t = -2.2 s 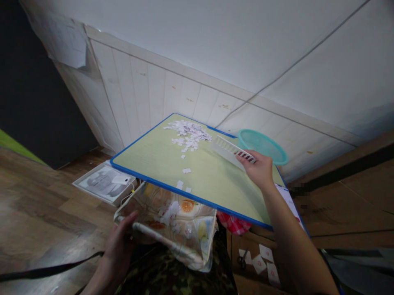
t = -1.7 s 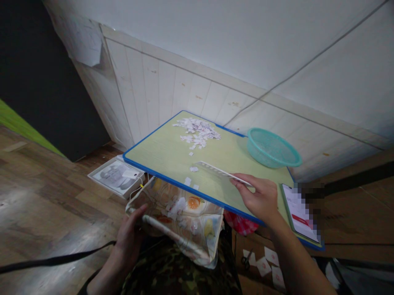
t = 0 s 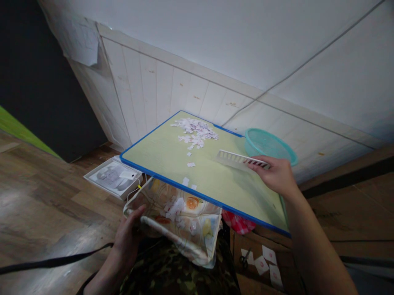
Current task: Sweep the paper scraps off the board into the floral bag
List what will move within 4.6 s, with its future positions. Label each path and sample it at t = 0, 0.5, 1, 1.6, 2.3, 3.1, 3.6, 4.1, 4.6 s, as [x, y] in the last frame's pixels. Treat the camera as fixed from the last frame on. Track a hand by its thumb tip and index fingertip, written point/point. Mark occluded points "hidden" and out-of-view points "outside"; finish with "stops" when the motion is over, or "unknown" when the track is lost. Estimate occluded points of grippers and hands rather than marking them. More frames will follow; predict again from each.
white slotted plastic scraper: [241, 162] [241, 145] [225, 169] [227, 175] [217, 193] [231, 194] [229, 186] [226, 181] [221, 188]
white paper scrap: [191, 165] [191, 165] [191, 165] [191, 165] [191, 165] [191, 165] [191, 165] [186, 176] [183, 180]
right hand: [250, 164]/[247, 161] [248, 147]/[249, 145] [234, 172]/[231, 170] [239, 179]/[236, 177] [231, 198]/[222, 198] [245, 200]/[240, 198] [240, 192]/[238, 189] [237, 186]/[235, 185] [234, 192]/[233, 190]

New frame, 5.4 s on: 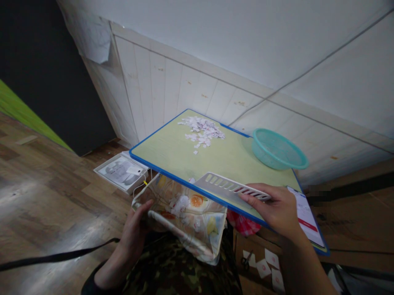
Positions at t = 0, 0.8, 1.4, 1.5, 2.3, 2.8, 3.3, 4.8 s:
white slotted plastic scraper: [228, 189] [226, 188] [223, 163] [223, 172] [223, 146] [226, 148] [229, 147] [226, 152]
right hand: [243, 193]/[240, 192] [240, 189]/[238, 187] [232, 168]/[228, 165] [234, 176]/[231, 174] [229, 149]/[228, 146] [233, 151]/[232, 147] [236, 151]/[234, 147] [235, 156]/[234, 153]

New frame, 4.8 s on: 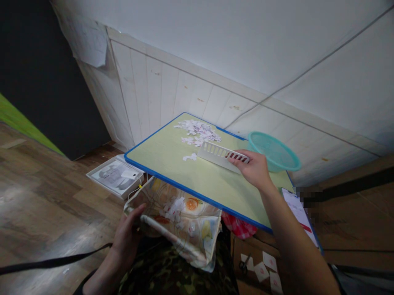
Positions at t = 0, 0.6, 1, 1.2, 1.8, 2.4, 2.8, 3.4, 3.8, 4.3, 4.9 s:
white slotted plastic scraper: [222, 155] [217, 154] [211, 160] [207, 162] [215, 188] [222, 164] [227, 155] [210, 189] [207, 198] [221, 181] [219, 170]
right hand: [230, 158]/[229, 156] [224, 158]/[223, 155] [219, 163]/[218, 160] [215, 167]/[210, 163] [225, 192]/[218, 191] [231, 168]/[228, 165] [236, 156]/[241, 153] [199, 155]/[200, 159] [196, 164]/[193, 165] [213, 153]/[211, 153] [210, 147]/[215, 150]

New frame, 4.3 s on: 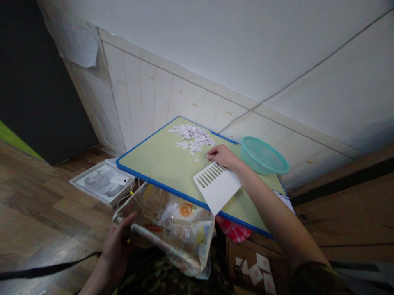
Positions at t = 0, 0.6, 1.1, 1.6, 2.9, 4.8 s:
white slotted plastic scraper: [217, 185] [214, 174] [216, 170] [212, 142] [219, 148] [223, 156]
right hand: [208, 158]/[206, 158] [205, 151]/[210, 154] [206, 140]/[212, 151] [230, 118]/[227, 133] [226, 142]/[230, 147] [231, 156]/[234, 161]

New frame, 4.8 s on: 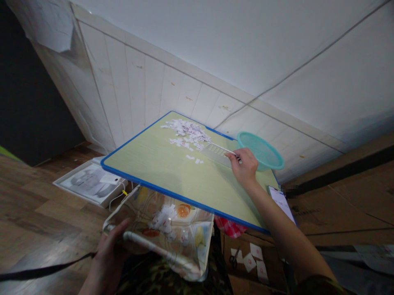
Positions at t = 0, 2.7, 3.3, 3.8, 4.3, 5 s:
white slotted plastic scraper: [219, 153] [208, 154] [204, 174] [200, 212] [199, 197] [207, 145]
right hand: [227, 153]/[231, 158] [220, 160]/[219, 162] [218, 179]/[216, 180] [223, 215]/[218, 219] [217, 200]/[213, 204] [219, 144]/[219, 148]

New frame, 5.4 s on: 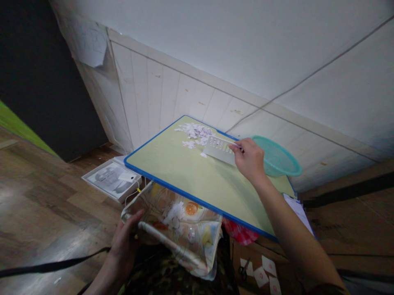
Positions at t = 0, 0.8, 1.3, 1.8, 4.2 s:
white slotted plastic scraper: [222, 149] [226, 147] [226, 160] [229, 173] [227, 169]
right hand: [231, 145]/[231, 148] [234, 140]/[234, 143] [238, 158]/[238, 162] [243, 173]/[243, 176] [242, 170]/[241, 174]

